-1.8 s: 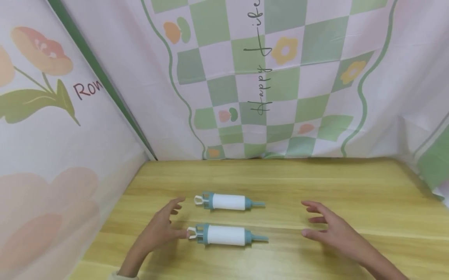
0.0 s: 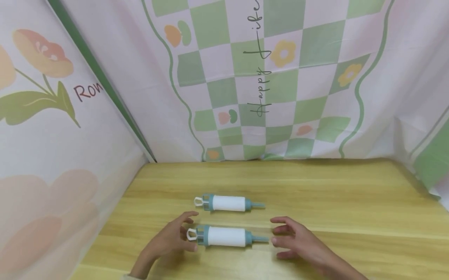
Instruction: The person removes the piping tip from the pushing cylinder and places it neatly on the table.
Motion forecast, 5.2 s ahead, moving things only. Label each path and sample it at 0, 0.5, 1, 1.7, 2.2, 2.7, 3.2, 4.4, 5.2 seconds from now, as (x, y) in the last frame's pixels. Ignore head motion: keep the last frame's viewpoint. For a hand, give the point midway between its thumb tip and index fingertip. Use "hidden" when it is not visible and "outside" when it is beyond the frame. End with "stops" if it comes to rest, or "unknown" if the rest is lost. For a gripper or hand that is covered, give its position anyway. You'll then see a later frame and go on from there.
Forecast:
white and teal piping cylinder: (222, 236) (222, 236) (222, 236) (222, 236) (223, 236) (222, 235) (223, 235) (237, 228) (246, 220)
teal screw ring: (248, 238) (248, 238) (248, 238) (248, 238) (248, 239) (247, 238) (248, 237) (265, 231) (275, 222)
left hand: (207, 229) (210, 229) (211, 229) (213, 231) (215, 232) (216, 233) (216, 234) (228, 226) (235, 218)
right hand: (282, 229) (275, 229) (271, 229) (263, 233) (260, 234) (257, 235) (258, 234) (275, 227) (286, 216)

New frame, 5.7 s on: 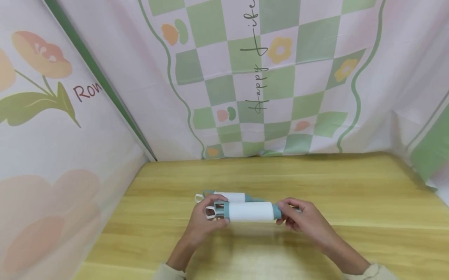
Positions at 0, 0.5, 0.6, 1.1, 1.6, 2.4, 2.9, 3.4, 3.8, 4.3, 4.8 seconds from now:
long teal piping tip: (293, 208) (296, 210) (296, 211) (292, 212) (288, 213) (291, 213) (285, 213) (291, 210) stops

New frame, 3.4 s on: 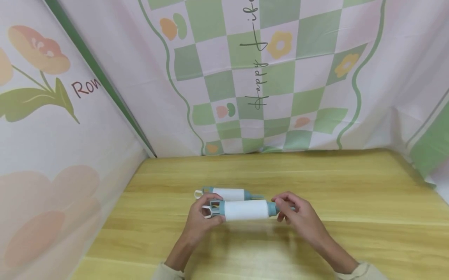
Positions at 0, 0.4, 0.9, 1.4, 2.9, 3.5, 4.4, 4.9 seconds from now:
white and teal piping cylinder: (242, 210) (242, 210) (242, 208) (241, 210) (240, 211) (241, 212) (234, 220) (227, 222)
teal screw ring: (272, 208) (272, 210) (271, 207) (271, 208) (272, 209) (277, 208) stops
left hand: (232, 209) (233, 210) (232, 208) (232, 209) (231, 209) (230, 210) (225, 220) (220, 223)
right hand: (284, 200) (281, 204) (281, 202) (280, 202) (279, 208) (284, 207) (291, 209) (289, 210)

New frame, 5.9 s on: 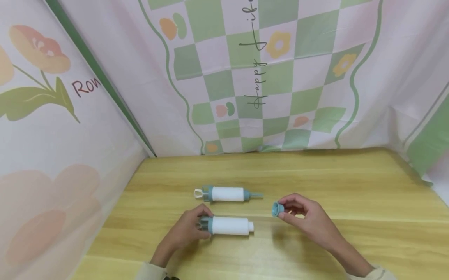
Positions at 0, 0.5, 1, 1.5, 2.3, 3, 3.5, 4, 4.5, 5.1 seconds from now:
white and teal piping cylinder: (227, 226) (213, 218) stops
long teal piping tip: (287, 210) (286, 210) (284, 210) hidden hidden hidden hidden hidden (275, 211) (270, 212)
teal screw ring: (278, 209) (277, 209) (276, 209) (273, 209) (270, 210) (269, 212) (268, 213) (266, 212) (265, 210) (261, 211)
left hand: (221, 227) (221, 225) (223, 217) (229, 212) (253, 216) (273, 214) (277, 214) (276, 213) (274, 211) (270, 211)

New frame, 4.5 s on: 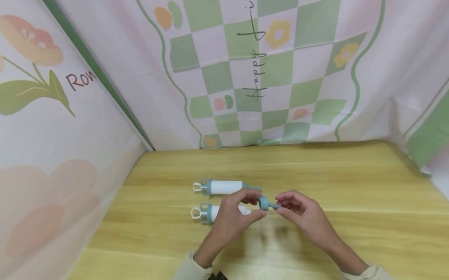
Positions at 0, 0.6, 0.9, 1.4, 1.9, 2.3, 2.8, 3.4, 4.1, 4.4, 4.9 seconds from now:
long teal piping tip: (274, 205) (269, 206) (269, 206) (263, 206) stops
teal screw ring: (264, 204) (260, 205) (260, 204) (263, 206) (263, 207) (263, 206) (264, 206) (265, 207) (266, 207) (269, 207) (279, 204)
right hand: (286, 205) (284, 206) (284, 206) (281, 206) (278, 208) (278, 204) (276, 205) (276, 206) (277, 206) (280, 205) (290, 202)

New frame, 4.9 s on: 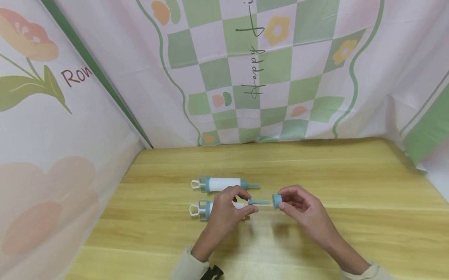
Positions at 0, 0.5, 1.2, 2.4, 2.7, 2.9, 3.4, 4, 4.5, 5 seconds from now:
long teal piping tip: (258, 202) (264, 205) (271, 204) (291, 210) (292, 212) (294, 210) (297, 213) stops
teal screw ring: (277, 201) (290, 202) (296, 200) (312, 209) (313, 209) stops
left hand: (263, 205) (269, 208) (277, 209) (295, 215) (298, 216) (299, 215) (300, 215) (301, 217) (303, 216) (300, 213)
right hand: (288, 199) (299, 200) (304, 200) (319, 209) (321, 210) (321, 211) (321, 212) (321, 214) (322, 210) (320, 209)

